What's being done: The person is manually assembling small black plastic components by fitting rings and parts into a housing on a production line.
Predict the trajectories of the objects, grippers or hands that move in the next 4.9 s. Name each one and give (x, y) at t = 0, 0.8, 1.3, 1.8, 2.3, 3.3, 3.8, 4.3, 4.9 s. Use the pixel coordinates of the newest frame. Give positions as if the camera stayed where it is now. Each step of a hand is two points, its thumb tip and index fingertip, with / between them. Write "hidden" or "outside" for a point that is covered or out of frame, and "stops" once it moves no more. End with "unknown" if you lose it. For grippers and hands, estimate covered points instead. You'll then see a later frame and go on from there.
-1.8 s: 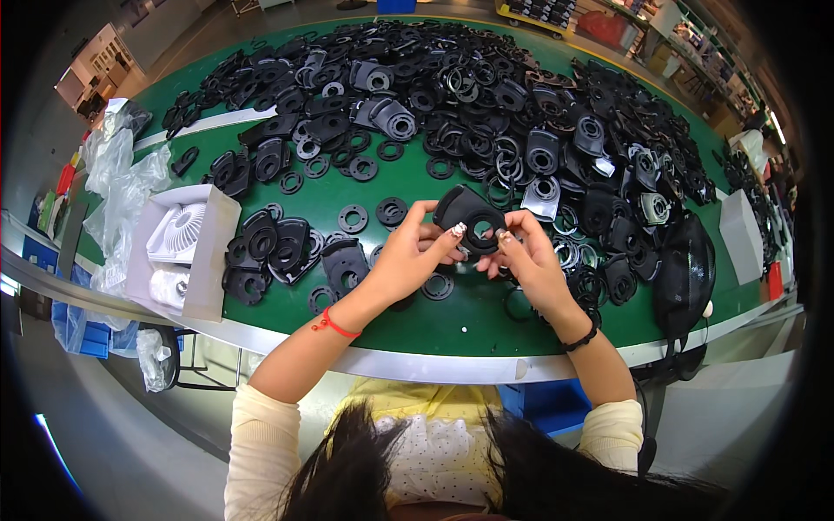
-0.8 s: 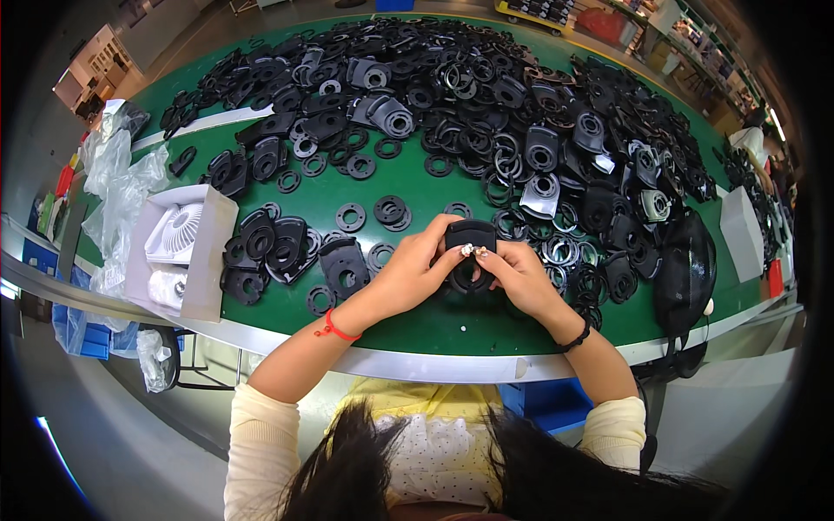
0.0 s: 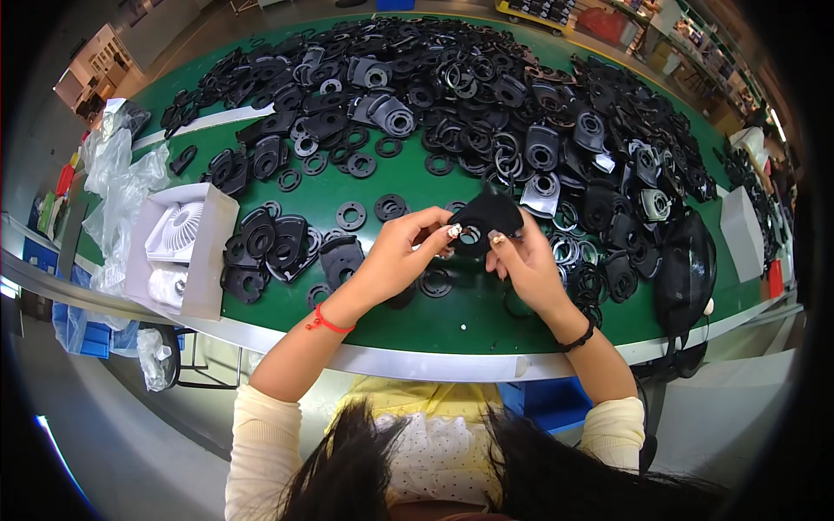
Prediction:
black plastic housing: (485, 224) (478, 259) (593, 144) stops
black plastic housing: (341, 262) (341, 262) (344, 265) (374, 217) (443, 261) (432, 236) (433, 246) (443, 249) (474, 274)
flat black plastic ring: (435, 283) (435, 283) (435, 283) (451, 280) (472, 255) (438, 217) (438, 229) (447, 232) hidden
thin black plastic ring: hidden hidden (499, 259) hidden hidden (502, 258) (502, 253) (494, 243) (479, 256)
left hand: (450, 231)/(458, 231) (452, 242)/(458, 236) (341, 256)/(335, 219) (352, 216)/(361, 192) (427, 248)/(455, 245) (431, 218)/(440, 202) (440, 229)/(443, 212) (442, 236)/(448, 218) (460, 255)/(472, 241)
right hand: (492, 236)/(488, 213) (491, 266)/(490, 253) (580, 178)/(573, 168) (458, 302)/(460, 282) (479, 268)/(482, 253) (495, 280)/(498, 241) (495, 274)/(503, 235) (486, 261)/(503, 252) (461, 278)/(478, 235)

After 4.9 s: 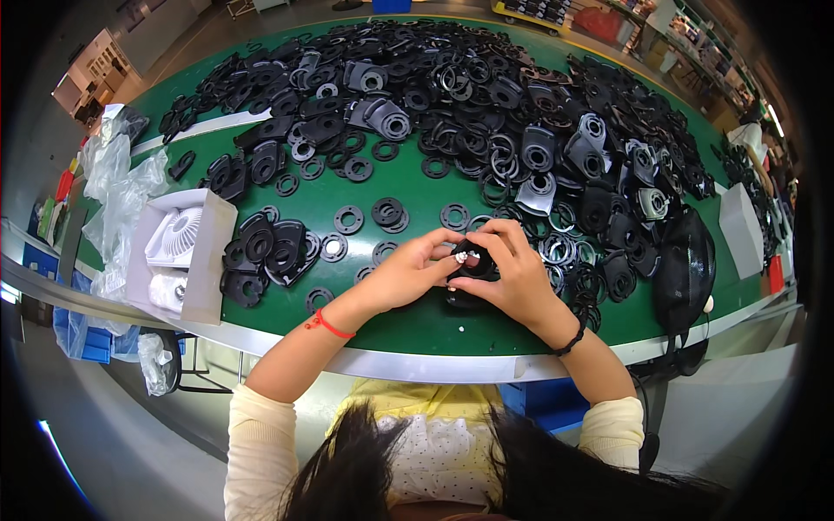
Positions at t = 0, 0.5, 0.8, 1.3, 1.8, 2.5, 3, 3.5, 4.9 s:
black plastic housing: (470, 276) (462, 289) (455, 286) (455, 259) (467, 241) (471, 254) (483, 231) (472, 238) (470, 284)
thin black plastic ring: (476, 258) (474, 277) (464, 277) hidden hidden hidden hidden hidden hidden
left hand: (457, 257)/(469, 243) (459, 266)/(469, 231) (453, 258)/(461, 231) (447, 242)/(448, 215) (446, 245)/(449, 216) (463, 254)/(459, 230) (452, 239)/(456, 237) (442, 226)/(444, 231) (453, 253)/(452, 249)
right hand: (458, 281)/(474, 237) (480, 254)/(483, 252) (477, 256)/(483, 260) (482, 246)/(485, 244) (472, 255)/(464, 260) (475, 252)/(473, 269) (491, 233)/(477, 245) (468, 259)/(465, 279) (474, 256)/(478, 258)

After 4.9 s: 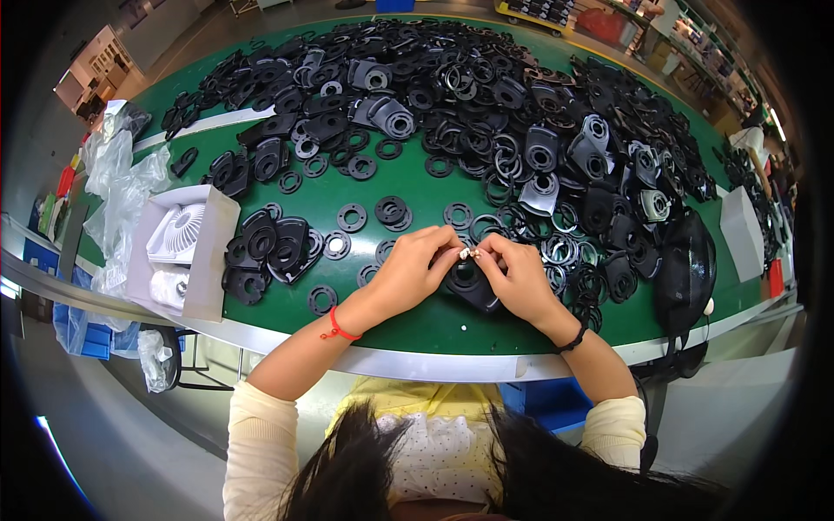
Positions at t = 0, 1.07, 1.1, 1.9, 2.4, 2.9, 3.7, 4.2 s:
black plastic housing: (473, 283) (587, 159) stops
black plastic housing: (288, 245) (288, 245) (296, 256) (322, 218) (442, 260) (440, 249) (460, 268) (462, 265)
flat black plastic ring: (404, 293) (404, 293) (404, 293) (433, 285) (467, 236) (453, 237) hidden hidden
left hand: (457, 252)/(455, 248) (317, 218)/(292, 188) (316, 224)/(289, 191) (346, 225)/(329, 191) (439, 239)/(433, 246) (444, 239)/(445, 222) (463, 258)/(463, 237) (454, 245)/(456, 238)
right hand: (477, 255)/(481, 257) (577, 186)/(571, 171) (557, 193)/(554, 174) (447, 311)/(451, 293) (468, 265)/(474, 246) (492, 248)/(490, 226) (487, 245)/(476, 229) (484, 247)/(474, 246)

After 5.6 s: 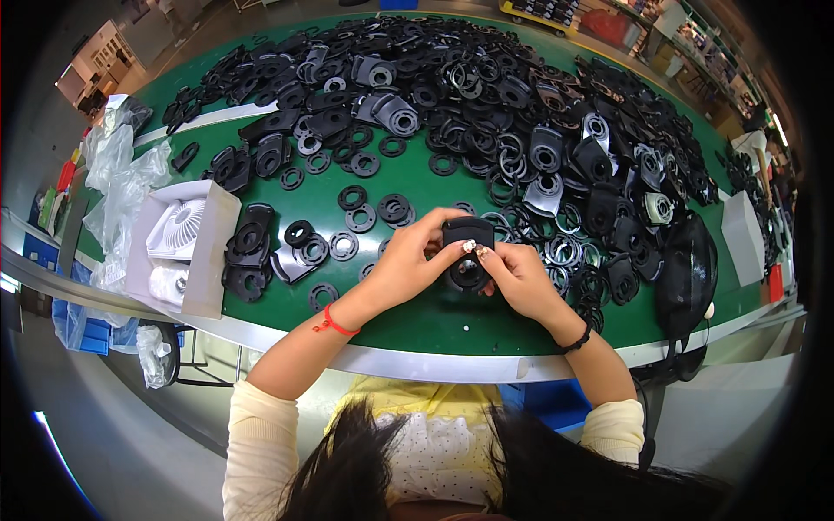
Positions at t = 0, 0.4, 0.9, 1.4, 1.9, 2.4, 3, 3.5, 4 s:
black plastic housing: (468, 250) (485, 226) (475, 240) (542, 186) (590, 130) stops
black plastic housing: (300, 259) (300, 259) (300, 259) (300, 259) (298, 259) (297, 260) (364, 236) (426, 239) (432, 248)
left hand: (460, 245)/(466, 217) (454, 228)/(464, 232) (445, 230)/(445, 239) (406, 207)/(402, 200) (340, 185)/(331, 176) (312, 262)/(300, 213) (382, 221)/(370, 206) (427, 225)/(418, 210) (440, 232)/(433, 214)
right hand: (477, 253)/(475, 274) (488, 242)/(480, 257) (471, 257)/(473, 288) (548, 201)/(538, 229) (461, 292)/(456, 268) (468, 283)/(466, 251) (468, 284)/(475, 252) (507, 229)/(512, 205) (498, 243)/(506, 233)

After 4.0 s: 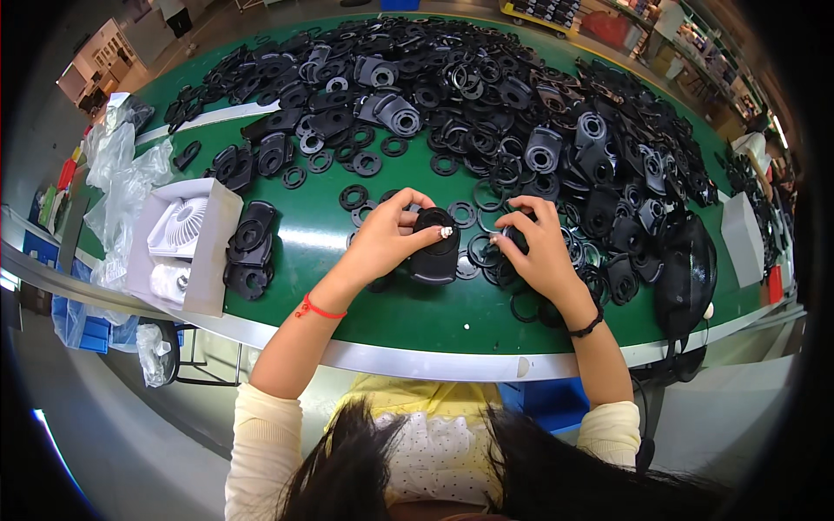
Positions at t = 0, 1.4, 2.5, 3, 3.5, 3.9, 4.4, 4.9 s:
black plastic housing: (434, 246) (468, 278) (466, 279) (465, 279) (470, 226) (471, 250) (475, 249) (490, 227)
left hand: (442, 231)/(434, 214) (464, 259)/(470, 236) (463, 263)/(475, 228) (464, 250)/(462, 250) (457, 230)/(457, 214) (466, 255)/(472, 221) (463, 252)/(467, 221) (462, 241)/(466, 222)
right hand: (499, 242)/(506, 232) (485, 253)/(479, 239) (486, 253)/(479, 251) (483, 252)/(482, 253) (503, 229)/(498, 229) (480, 254)/(469, 266) (482, 251)/(477, 276) (494, 239)/(483, 252)

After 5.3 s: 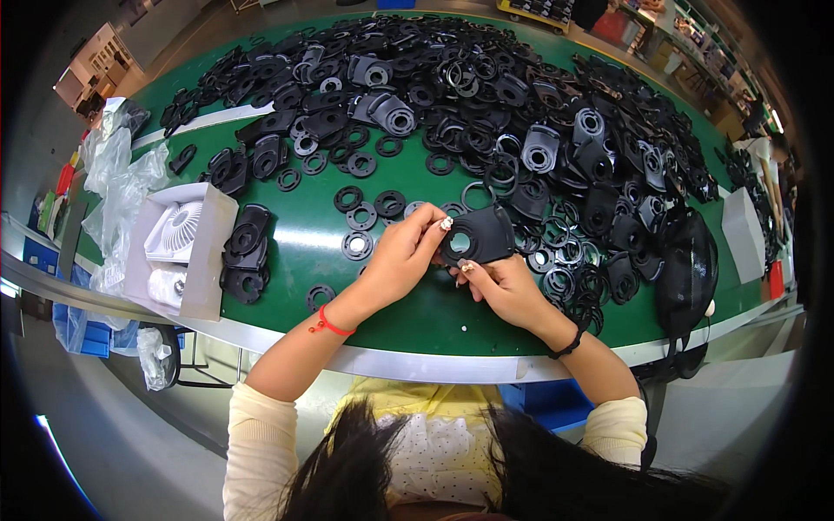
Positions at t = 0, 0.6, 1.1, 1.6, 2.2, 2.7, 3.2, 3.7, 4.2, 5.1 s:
black plastic housing: (477, 237) (458, 287) (601, 122) hidden hidden hidden hidden hidden hidden hidden
black plastic housing: (244, 283) (244, 283) (244, 283) (244, 283) (244, 283) (244, 283) (244, 283) (244, 283) (271, 289) (448, 222)
left hand: (444, 224)/(447, 231) (438, 232)/(434, 234) (442, 245)/(435, 240) (426, 228)/(428, 221) (226, 297)/(223, 287) unknown
right hand: (462, 265)/(455, 275) (464, 306)/(486, 328) (573, 182)/(556, 179) (483, 261)/(486, 238) (467, 258)/(467, 238) (471, 238)/(471, 231) (473, 251)/(474, 247) (442, 279)/(436, 272) (344, 304)/(336, 288) (479, 214)/(485, 200)

